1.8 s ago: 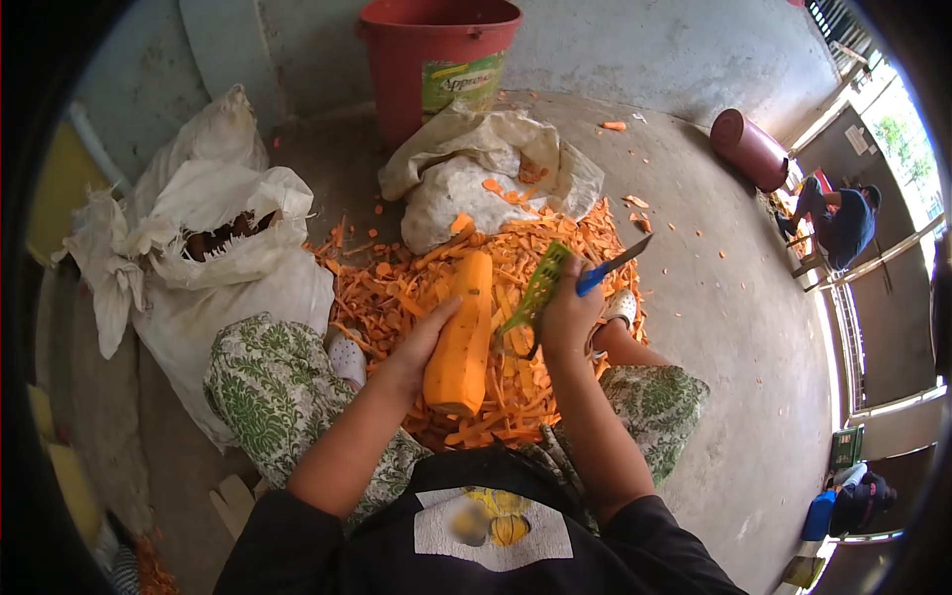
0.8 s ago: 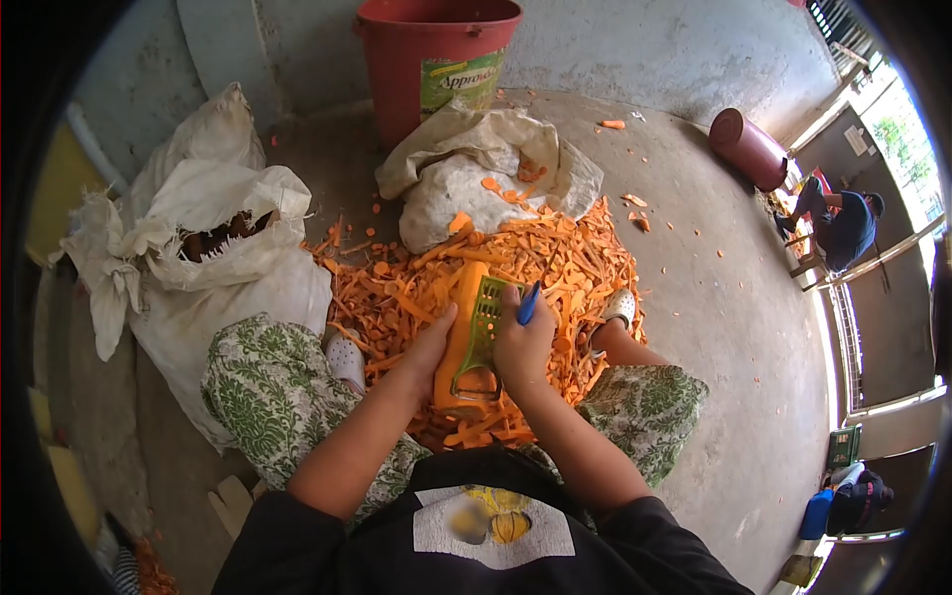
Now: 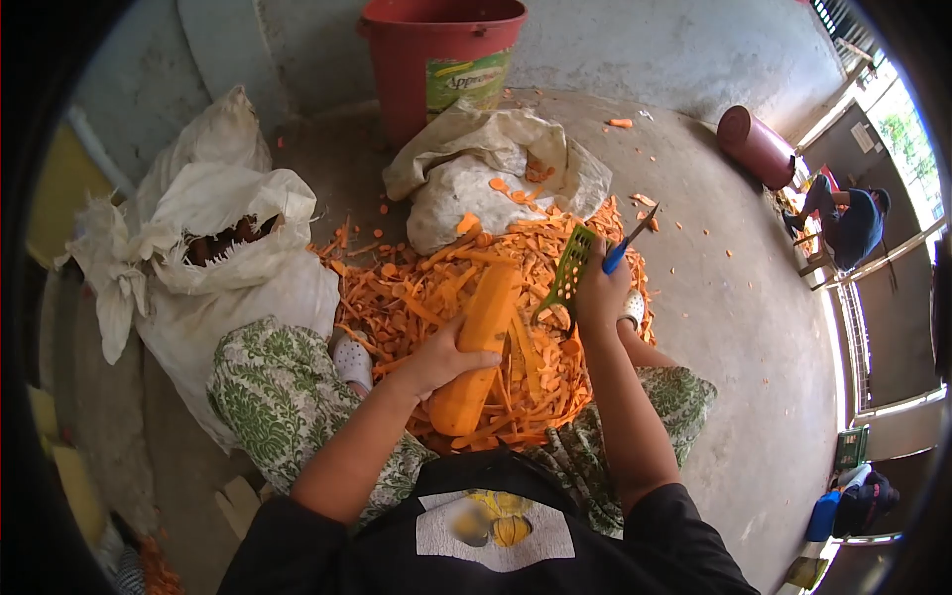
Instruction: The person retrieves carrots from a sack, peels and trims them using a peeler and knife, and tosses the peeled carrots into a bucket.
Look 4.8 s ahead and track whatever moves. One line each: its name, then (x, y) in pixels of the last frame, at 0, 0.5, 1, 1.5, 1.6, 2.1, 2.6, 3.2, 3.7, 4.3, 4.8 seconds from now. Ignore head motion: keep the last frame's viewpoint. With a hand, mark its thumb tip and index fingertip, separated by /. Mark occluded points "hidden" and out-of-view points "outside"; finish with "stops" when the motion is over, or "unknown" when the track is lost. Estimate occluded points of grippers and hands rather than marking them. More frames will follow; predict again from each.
large thick carrot: (478, 348) (476, 350) (471, 343) (464, 338) (474, 362) (482, 359) (479, 321) (485, 329) (480, 334) (477, 350) (493, 319)
green peeler-grater: (567, 277) (525, 326) (496, 342) (482, 346) (495, 309) (566, 246) (559, 347) (555, 368) (547, 367) (503, 380) (530, 319)
blue-handled knife: (628, 241) (580, 304) (560, 298) (521, 298) (539, 276) (617, 229) (553, 304) (531, 332) (532, 329) (497, 306) (568, 273)
left hand: (498, 352)/(493, 323) (474, 317)/(493, 330) (465, 308)/(493, 320) (455, 307)/(490, 322) (468, 314)/(502, 334) (480, 323)/(501, 341) (494, 352)/(483, 315) (490, 350)/(482, 311) (474, 354)/(471, 316) (505, 372)/(501, 331) (451, 341)/(444, 306)
right hand: (601, 236)/(594, 264) (563, 285)/(554, 304) (533, 293)/(525, 319) (504, 297)/(507, 311) (521, 273)/(524, 284) (599, 219)/(588, 236) (560, 311)/(562, 308) (551, 338)/(555, 331) (537, 333)/(542, 331) (484, 332)/(476, 332) (543, 286)/(529, 295)

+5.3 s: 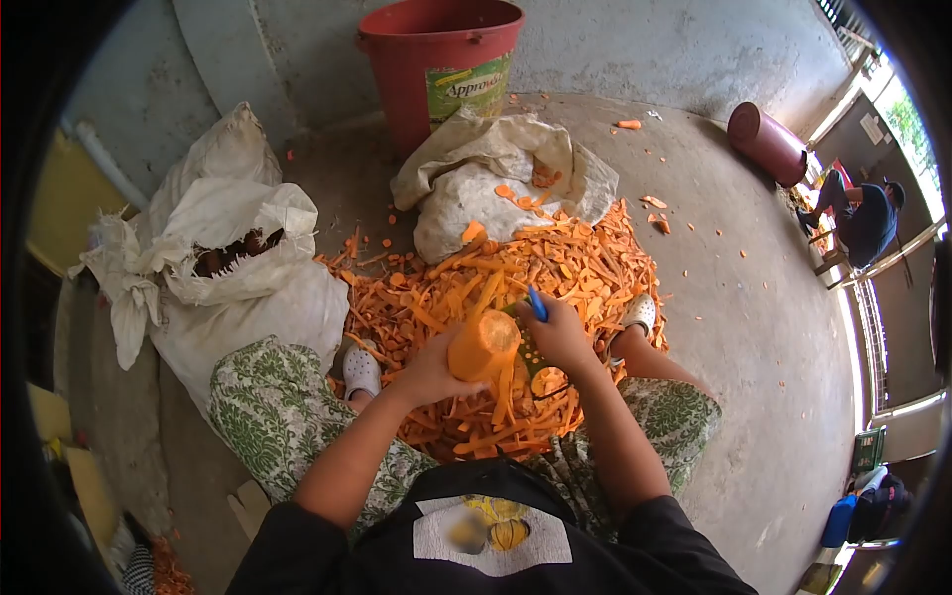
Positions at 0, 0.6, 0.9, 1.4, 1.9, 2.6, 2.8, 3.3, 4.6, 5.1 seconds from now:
large thick carrot: (480, 347) (454, 315) (453, 313) (451, 318) (442, 318) (425, 329) (417, 337) (416, 402) hidden hidden
green peeler-grater: (533, 353) (510, 378) (507, 379) (509, 379) (498, 373) (484, 365) (485, 357) (554, 342) (566, 364) (570, 354)
blue-handled knife: (535, 300) (489, 329) (489, 331) (497, 334) (495, 326) (479, 325) (483, 317) (557, 299) (549, 319) (556, 311)
left hand: (484, 382)/(481, 334) (462, 342)/(437, 298) (458, 338)/(433, 294) (452, 339)/(433, 294) (440, 337)/(426, 295) (427, 349)/(408, 307) (431, 366)/(411, 320) (397, 409)/(417, 366) (256, 279)/(249, 281) (267, 277)/(260, 262)
right hand: (521, 310)/(528, 321) (502, 345)/(512, 347) (498, 347)/(507, 349) (505, 351)/(509, 353) (498, 346)/(502, 353) (484, 339)/(487, 341) (492, 335)/(496, 339) (549, 316)/(557, 324) (556, 335)/(570, 344) (565, 324)/(577, 329)

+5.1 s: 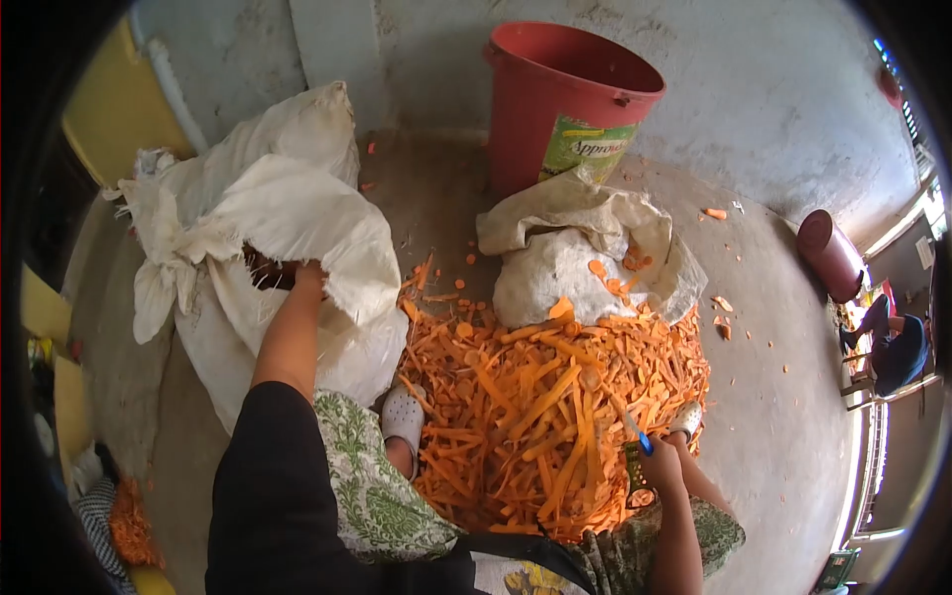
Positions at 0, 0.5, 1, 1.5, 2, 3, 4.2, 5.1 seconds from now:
green peeler-grater: (635, 473) (640, 463) (636, 462) (633, 481) (596, 455) (645, 398) (623, 451) (685, 413)
blue-handled knife: (635, 428) (643, 429) (643, 426) (660, 452) (664, 419) (690, 384) (698, 429) (731, 411)
short stubby carrot: hidden hidden (303, 263) (374, 370) (553, 483) (569, 502) (565, 483) (581, 505)
left hand: (326, 288)/(322, 268) (332, 284)/(324, 267) (310, 262)/(304, 260) (331, 332)/(406, 351) (551, 448)/(581, 462) (575, 466)/(591, 484) (573, 453)/(592, 464) (587, 475)/(599, 486)
right hand: (640, 445)/(648, 451) (643, 441)/(651, 446) (642, 437)/(652, 443) (645, 450)/(646, 463) (640, 414)/(621, 434) (675, 383)/(664, 391) (669, 423)/(651, 436) (716, 400)/(697, 410)

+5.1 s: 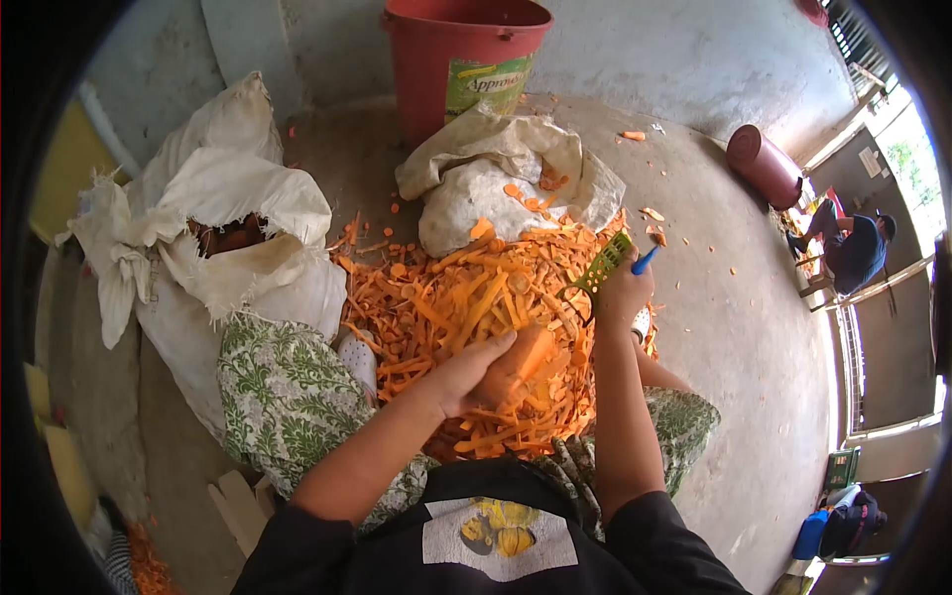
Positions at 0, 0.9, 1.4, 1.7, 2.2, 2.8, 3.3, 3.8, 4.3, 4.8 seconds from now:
green peeler-grater: (599, 269) (552, 283) (568, 276) (509, 335) (511, 329) (542, 290) (546, 290) (516, 320) (555, 287) (586, 259)
blue-handled knife: (646, 259) (599, 264) (612, 259) (561, 309) (560, 300) (591, 271) (595, 267) (580, 278) (627, 258) (634, 247)
short stubby carrot: (513, 367) (504, 373) (514, 378) (502, 368) (502, 366) (497, 362) (503, 367) (488, 361) (492, 359) (507, 374)
left hand: (507, 331)/(528, 347) (504, 335)/(522, 355) (512, 337)/(532, 353) (496, 321)/(521, 339) (497, 328)/(520, 347) (495, 326)/(519, 347) (497, 320)/(520, 339) (486, 319)/(512, 339) (485, 323)/(510, 337) (493, 333)/(519, 352)
right hand: (626, 250)/(611, 265) (586, 256)/(572, 272) (597, 256)/(593, 264) (552, 286)/(547, 303) (553, 278)/(547, 295) (581, 258)/(571, 275) (570, 261)/(563, 282) (554, 271)/(542, 285) (586, 259)/(571, 279) (612, 240)/(601, 254)

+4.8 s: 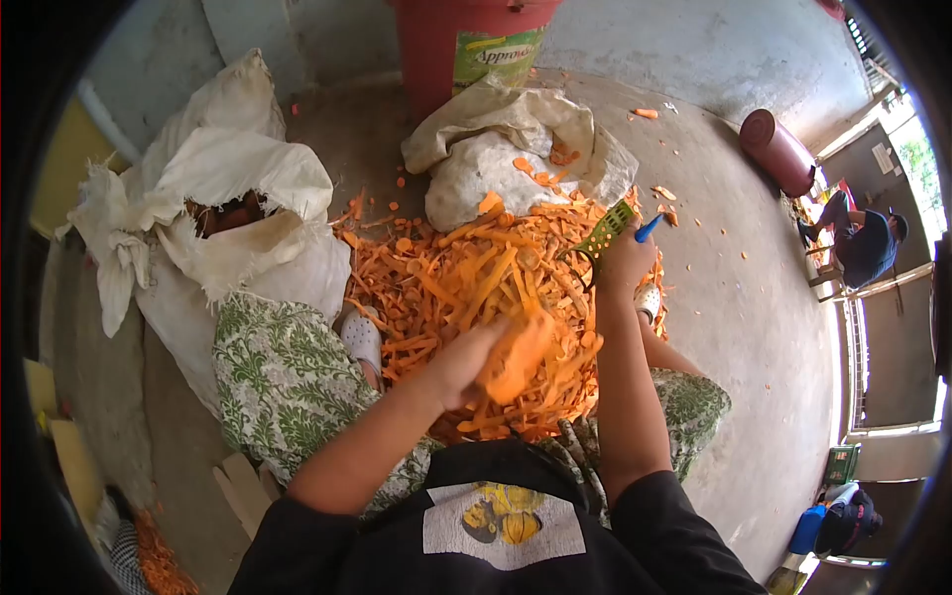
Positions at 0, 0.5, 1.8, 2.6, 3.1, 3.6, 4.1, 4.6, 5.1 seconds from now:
green peeler-grater: (601, 237) (574, 251) (530, 289) (506, 310) (568, 281) (552, 359) (565, 333) (536, 365) (540, 362)
blue-handled knife: (652, 226) (621, 237) (581, 265) (558, 276) (605, 248) (536, 311) (553, 281) (519, 311) (540, 319)
short stubby carrot: (516, 357) (514, 356) (506, 355) (498, 348) (501, 343) (495, 324) (507, 358) (489, 311) (511, 332)
left hand: (502, 314)/(529, 334) (506, 319)/(529, 340) (497, 315)/(522, 339) (488, 302)/(514, 315) (510, 326)/(516, 328) (509, 328)/(508, 317) (517, 371)/(523, 342) (497, 336)/(488, 301) (527, 353)/(531, 319)
right hand: (629, 218)/(617, 232) (608, 231)/(597, 247) (575, 246)/(567, 264) (542, 260)/(538, 280) (592, 241)/(588, 265) (556, 331)/(565, 329) (571, 313)/(578, 312) (537, 335)/(543, 339) (529, 331)/(537, 341)

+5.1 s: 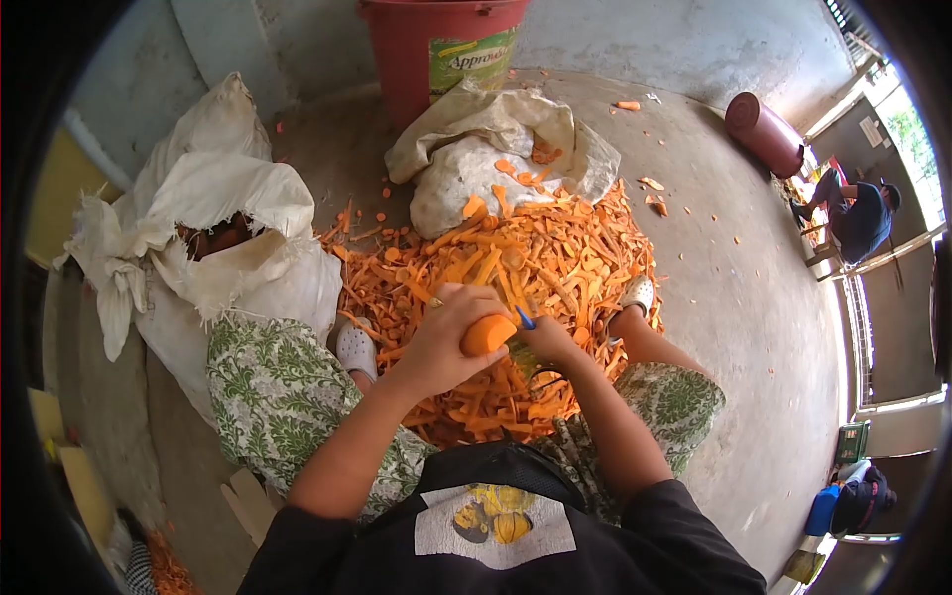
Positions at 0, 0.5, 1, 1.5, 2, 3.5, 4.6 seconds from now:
green peeler-grater: (527, 361) (514, 353) (512, 372) (513, 364) (525, 389) (516, 359) (517, 346)
blue-handled knife: (524, 318) (530, 295) (489, 323) (504, 319) (503, 358) (495, 318) (513, 302)
short stubby carrot: (485, 333) (481, 319) (469, 308) (471, 314) (475, 354) hidden hidden
left hand: (503, 354)/(503, 319) (481, 344)/(470, 312) (474, 326)/(465, 301) (479, 333)/(473, 302) (479, 383)/(470, 349) (228, 242)/(227, 238) (173, 185)/(198, 175)
right hand: (513, 331)/(522, 341) (511, 301)/(505, 307) (510, 338)/(518, 339) (508, 335)/(511, 340) (512, 361)/(525, 367) (500, 329)/(514, 339) (505, 309)/(519, 319)

